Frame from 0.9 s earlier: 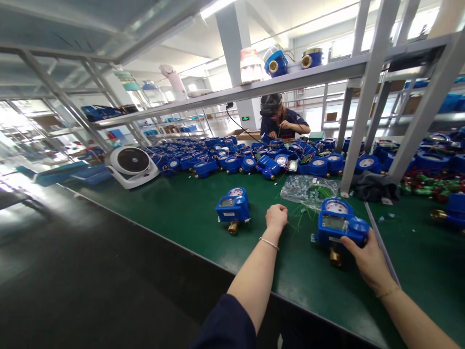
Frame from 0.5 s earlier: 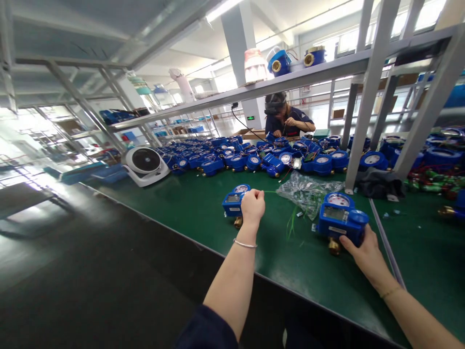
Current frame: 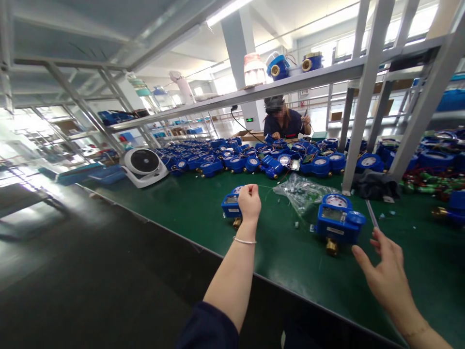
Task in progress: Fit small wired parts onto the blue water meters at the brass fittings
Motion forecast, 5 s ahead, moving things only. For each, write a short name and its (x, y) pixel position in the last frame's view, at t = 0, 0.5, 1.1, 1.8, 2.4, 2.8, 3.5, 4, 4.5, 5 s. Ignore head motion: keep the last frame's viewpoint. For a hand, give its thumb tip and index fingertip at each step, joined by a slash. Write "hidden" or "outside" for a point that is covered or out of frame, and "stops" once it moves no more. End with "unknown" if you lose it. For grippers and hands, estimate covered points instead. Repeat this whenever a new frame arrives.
thin green wire: (269, 188) (284, 193) (278, 219) (274, 220) (288, 190) (377, 268) (365, 234) (360, 237) (358, 254) (367, 237)
left hand: (260, 189)/(261, 191) (275, 187)/(278, 187) (271, 220)/(269, 224) (259, 226)/(262, 231) (292, 218)/(281, 196) (366, 284)/(370, 274) (354, 245)/(358, 241) (357, 243)/(361, 245) (357, 285)/(358, 293) (366, 248)/(367, 251)
right hand: (355, 248)/(375, 231) (351, 255)/(361, 237) (338, 257)/(335, 242) (283, 195)/(290, 197) (298, 188)/(298, 185) (397, 242)/(391, 230) (395, 241)/(385, 232) (373, 241)/(366, 239) (378, 248)/(374, 240) (387, 241)/(379, 239)

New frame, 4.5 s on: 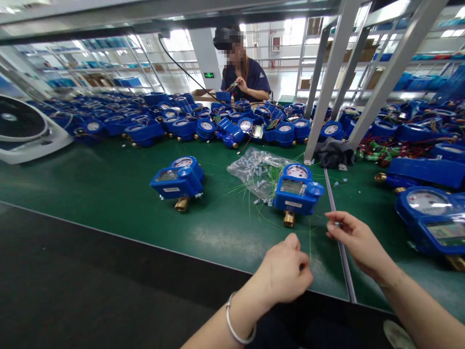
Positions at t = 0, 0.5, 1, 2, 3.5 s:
thin green wire: (310, 236) (321, 217) (321, 228) (319, 225) (317, 220)
small grey plastic seal: hidden (334, 223) (332, 223) (327, 224) (321, 225)
left hand: (307, 270)/(307, 278) (320, 232)/(320, 233) (319, 232)/(316, 239) (316, 231)/(317, 237) (322, 223)/(323, 225)
right hand: (329, 227)/(326, 217) (339, 220)/(331, 216) (337, 221)/(331, 215) (333, 225)/(331, 217) (322, 235)/(325, 219)

